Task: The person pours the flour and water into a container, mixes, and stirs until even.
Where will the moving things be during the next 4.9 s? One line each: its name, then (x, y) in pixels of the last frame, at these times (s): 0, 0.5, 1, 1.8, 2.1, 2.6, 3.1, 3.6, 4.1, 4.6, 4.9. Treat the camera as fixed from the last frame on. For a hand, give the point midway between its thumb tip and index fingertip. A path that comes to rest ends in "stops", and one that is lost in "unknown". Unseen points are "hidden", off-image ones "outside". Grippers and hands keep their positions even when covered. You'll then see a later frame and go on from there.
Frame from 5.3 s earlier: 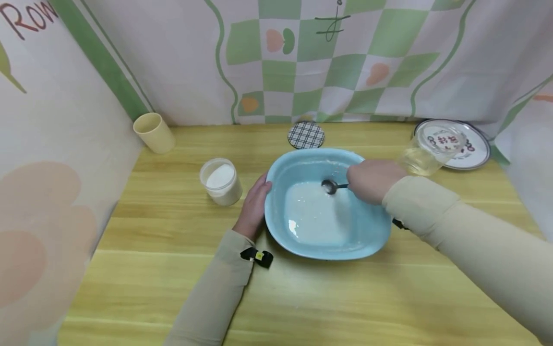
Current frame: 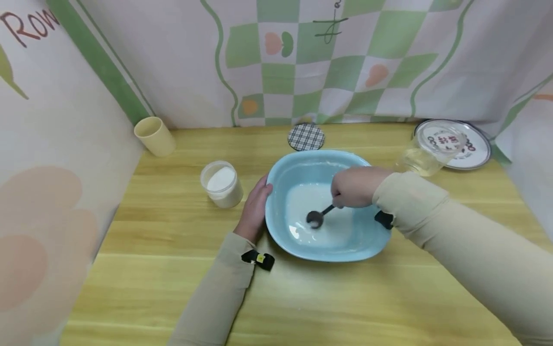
dark metal spoon: (326, 211) (322, 213) (336, 204) (356, 202) (343, 202) (336, 202) (340, 209) (354, 202) (356, 210) (355, 213) (348, 211)
right hand: (344, 207) (343, 205) (354, 200) (381, 196) (370, 199) (365, 199) (369, 205) (380, 201) (381, 206) (380, 209) (376, 207)

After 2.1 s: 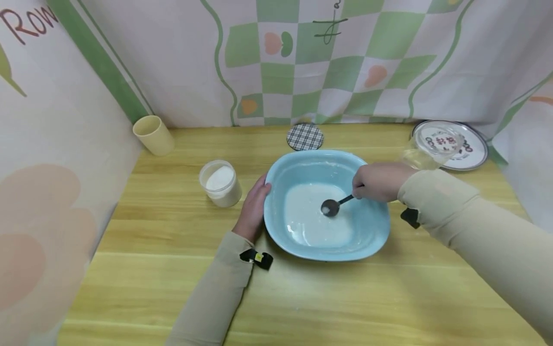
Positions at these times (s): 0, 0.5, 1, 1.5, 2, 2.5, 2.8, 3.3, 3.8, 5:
dark metal spoon: (341, 202) (334, 201) (339, 209) (353, 202) (354, 209) (353, 213) (347, 210) (344, 216) (355, 215) (330, 222)
right hand: (369, 199) (364, 199) (368, 204) (378, 200) (379, 206) (378, 208) (374, 207) (373, 214) (382, 212) (357, 219)

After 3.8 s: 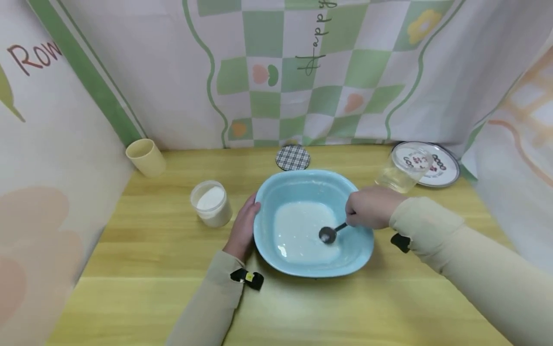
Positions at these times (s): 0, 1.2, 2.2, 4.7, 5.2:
dark metal spoon: (339, 228) (315, 236) (336, 232) (332, 235) (303, 210)
right hand: (363, 225) (340, 232) (358, 227) (353, 228) (328, 212)

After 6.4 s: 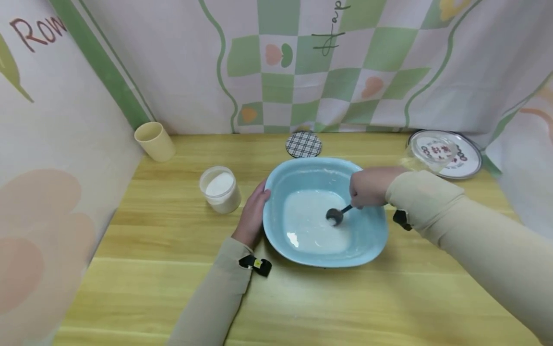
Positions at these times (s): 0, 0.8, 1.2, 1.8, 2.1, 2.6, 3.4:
dark metal spoon: (345, 210) (326, 192) (328, 194) (331, 192) (351, 191) (376, 198) hidden
right hand: (366, 211) (350, 197) (351, 200) (355, 197) (375, 196) (408, 204) unknown

